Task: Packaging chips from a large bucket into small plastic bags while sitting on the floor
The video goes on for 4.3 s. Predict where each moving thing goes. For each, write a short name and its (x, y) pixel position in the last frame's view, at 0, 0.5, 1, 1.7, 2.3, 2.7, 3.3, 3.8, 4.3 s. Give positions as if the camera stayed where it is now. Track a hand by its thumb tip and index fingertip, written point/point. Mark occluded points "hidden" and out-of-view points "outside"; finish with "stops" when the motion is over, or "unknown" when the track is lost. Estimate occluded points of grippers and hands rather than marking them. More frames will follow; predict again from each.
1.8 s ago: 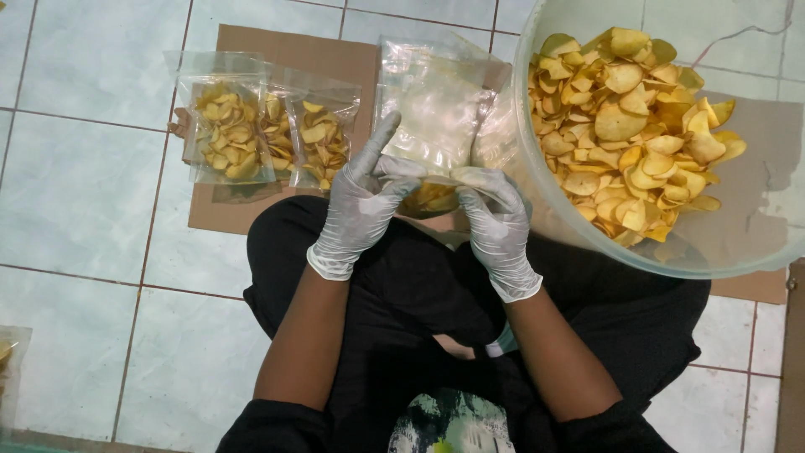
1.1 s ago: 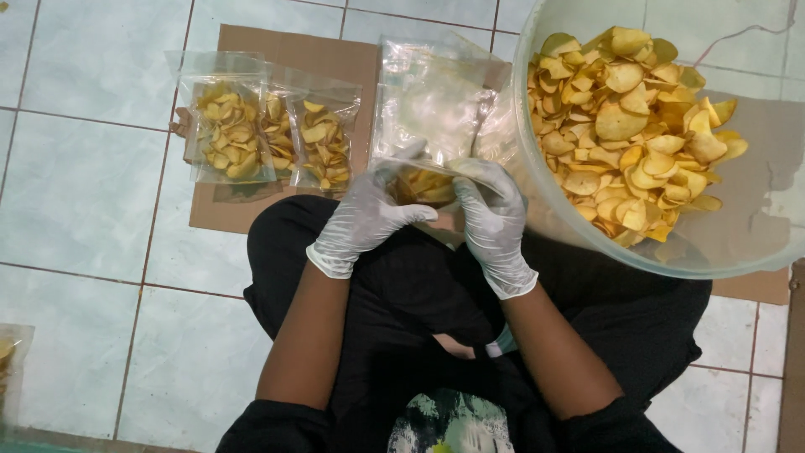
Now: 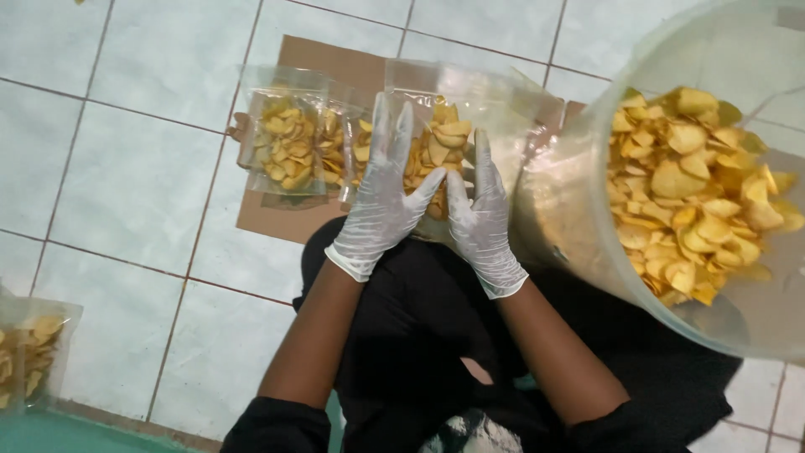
clear zip bag filled with chips: (434, 141) (427, 140) (421, 141) (304, 135) stops
clear plastic zip bag: (432, 121) (432, 121) (432, 121) (432, 121) (432, 121) (437, 129) (436, 131) (429, 136) (467, 165)
left hand: (448, 172)/(409, 96) (434, 170)/(412, 109) (425, 175)/(421, 132) (437, 178)/(443, 124) (415, 180)/(409, 146) (403, 157)/(398, 142) (399, 155)/(400, 149) (422, 146)/(411, 149) (450, 167)/(446, 158)
right hand: (449, 172)/(480, 130) (431, 168)/(458, 125) (430, 173)/(448, 136) (440, 179)/(456, 133) (420, 214)/(432, 154) (428, 191)/(427, 175) (425, 177)/(429, 156) (438, 176)/(437, 172) (443, 188)/(455, 172)

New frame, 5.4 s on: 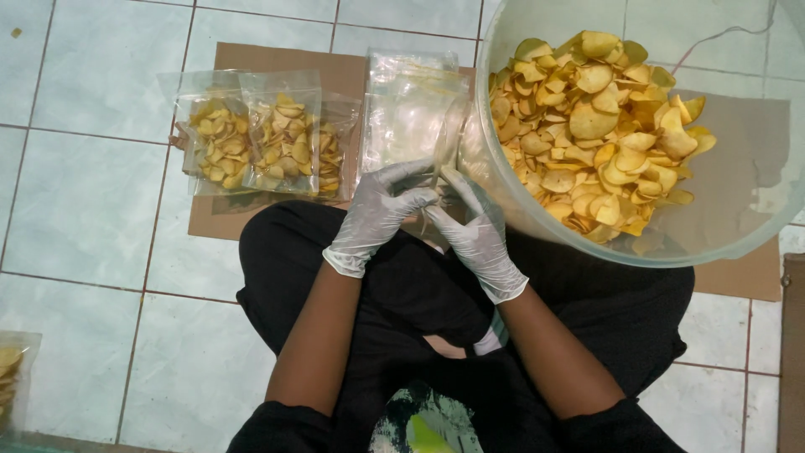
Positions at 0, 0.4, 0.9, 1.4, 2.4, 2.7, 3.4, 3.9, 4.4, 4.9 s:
clear plastic zip bag: (440, 170) (439, 170) (429, 166) (429, 168) (440, 173) (436, 170) (434, 176) (439, 189) stops
left hand: (444, 196)/(435, 160) (439, 185)/(434, 156) (419, 193)/(418, 151) (417, 182)/(420, 163) (440, 197)/(446, 158) (441, 206)/(444, 180) (454, 210)/(452, 193) (395, 137)/(384, 105) (384, 121)/(381, 121) (369, 124)/(377, 133)
right hand: (420, 208)/(442, 169) (432, 205)/(444, 170) (433, 194)/(438, 173) (430, 197)/(430, 190) (460, 182)/(442, 157) (456, 172)/(438, 151) (470, 155)/(441, 136) (493, 186)/(441, 157) (496, 191)/(445, 158) (506, 188)/(445, 153)

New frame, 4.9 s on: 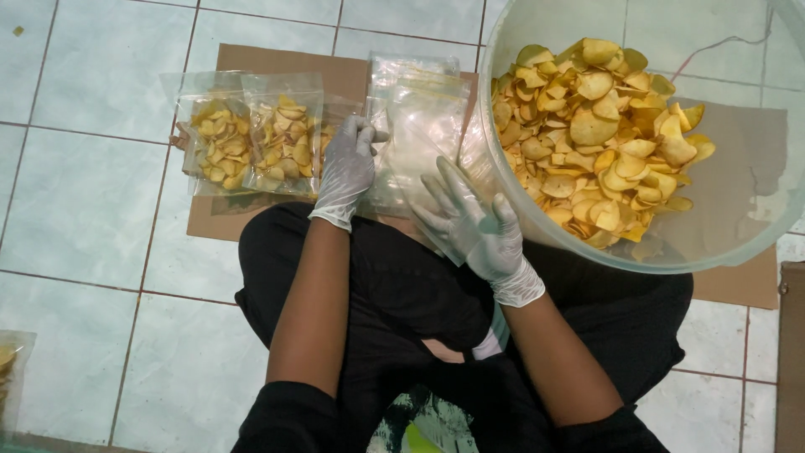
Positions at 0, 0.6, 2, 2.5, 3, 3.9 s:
clear plastic zip bag: (438, 195) (437, 192) (427, 186) (423, 173) (410, 173) (436, 186)
left hand: (371, 126)/(378, 136) (384, 143)/(388, 134) (376, 129)/(379, 135) (443, 252)/(475, 172) (460, 219)/(471, 175) (473, 223)/(419, 142)
right hand: (507, 192)/(446, 157) (519, 203)/(459, 157) (517, 208)/(460, 161) (486, 207)/(439, 165) (443, 216)/(435, 181) (445, 227)/(438, 187)

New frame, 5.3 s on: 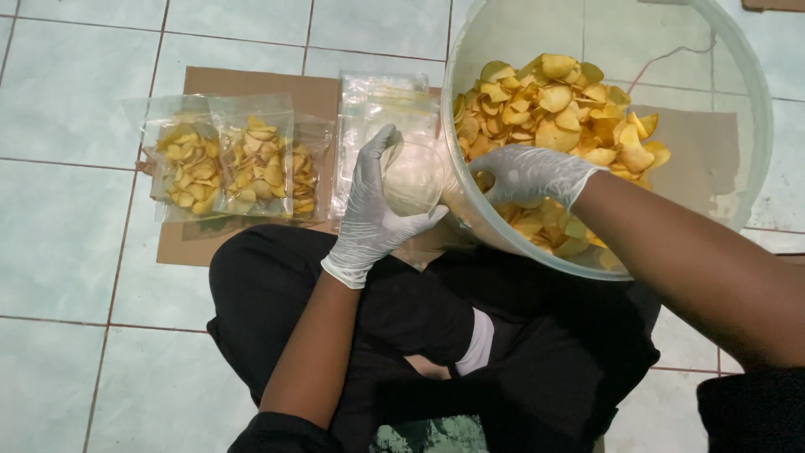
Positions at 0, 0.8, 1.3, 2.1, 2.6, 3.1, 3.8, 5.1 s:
clear plastic zip bag: (415, 182) (415, 183) (419, 188) (419, 191) (420, 191) (423, 191) stops
left hand: (450, 212)/(392, 124) (450, 214)/(392, 125) (450, 220)/(395, 133) (447, 226)/(393, 138) (451, 232)/(395, 133) (453, 233)/(401, 134) (452, 229)/(402, 136) (450, 239)/(407, 137)
right hand: (476, 207)/(460, 179) (482, 151)/(475, 150) (521, 121)/(516, 124) (451, 160)/(440, 152) (490, 186)/(483, 178) (465, 172)/(472, 165) (470, 161)/(466, 160) (473, 200)/(472, 191)

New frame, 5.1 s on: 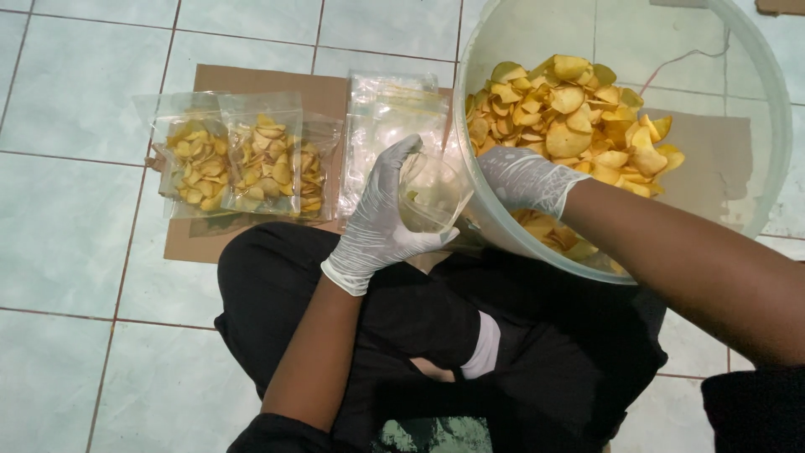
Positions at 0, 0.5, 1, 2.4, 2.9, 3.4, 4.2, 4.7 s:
right hand: (481, 202)/(480, 193) (478, 184)/(484, 176) (506, 163)/(508, 165) (495, 159)/(479, 143) (476, 165)/(462, 126) (470, 168)/(461, 132) (486, 151)/(481, 147) (520, 120)/(522, 130)

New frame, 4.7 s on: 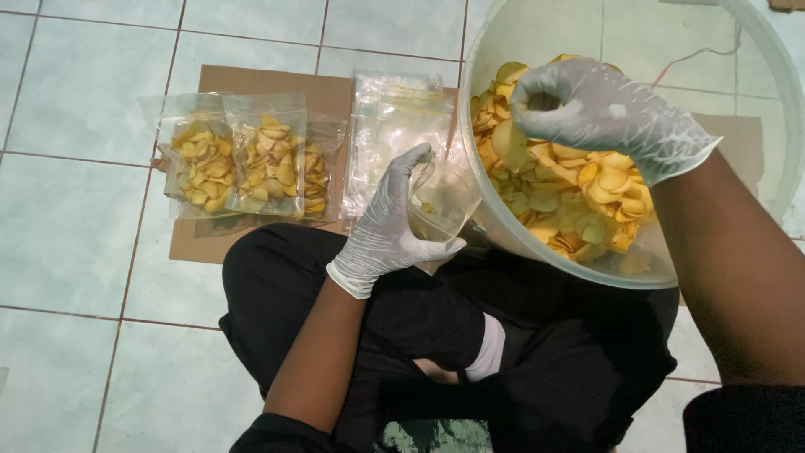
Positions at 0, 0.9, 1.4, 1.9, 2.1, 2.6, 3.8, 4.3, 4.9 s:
round yellow chip: (508, 142) (423, 204) (425, 205) (423, 207) (425, 206) (425, 207) hidden hidden hidden
left hand: (463, 243)/(425, 147) (464, 246)/(422, 148) (467, 256)/(427, 147) (466, 256)/(426, 146) (465, 249)/(425, 148) (466, 252)/(426, 151) (469, 264)/(441, 150) stops
right hand: (525, 120)/(527, 131) (486, 131)/(498, 143) (482, 184)/(470, 164) (492, 167)/(480, 155) (499, 151)/(491, 139) (507, 127)/(492, 128) (482, 196)/(481, 182) (477, 192)/(478, 180) (496, 156)/(476, 149)

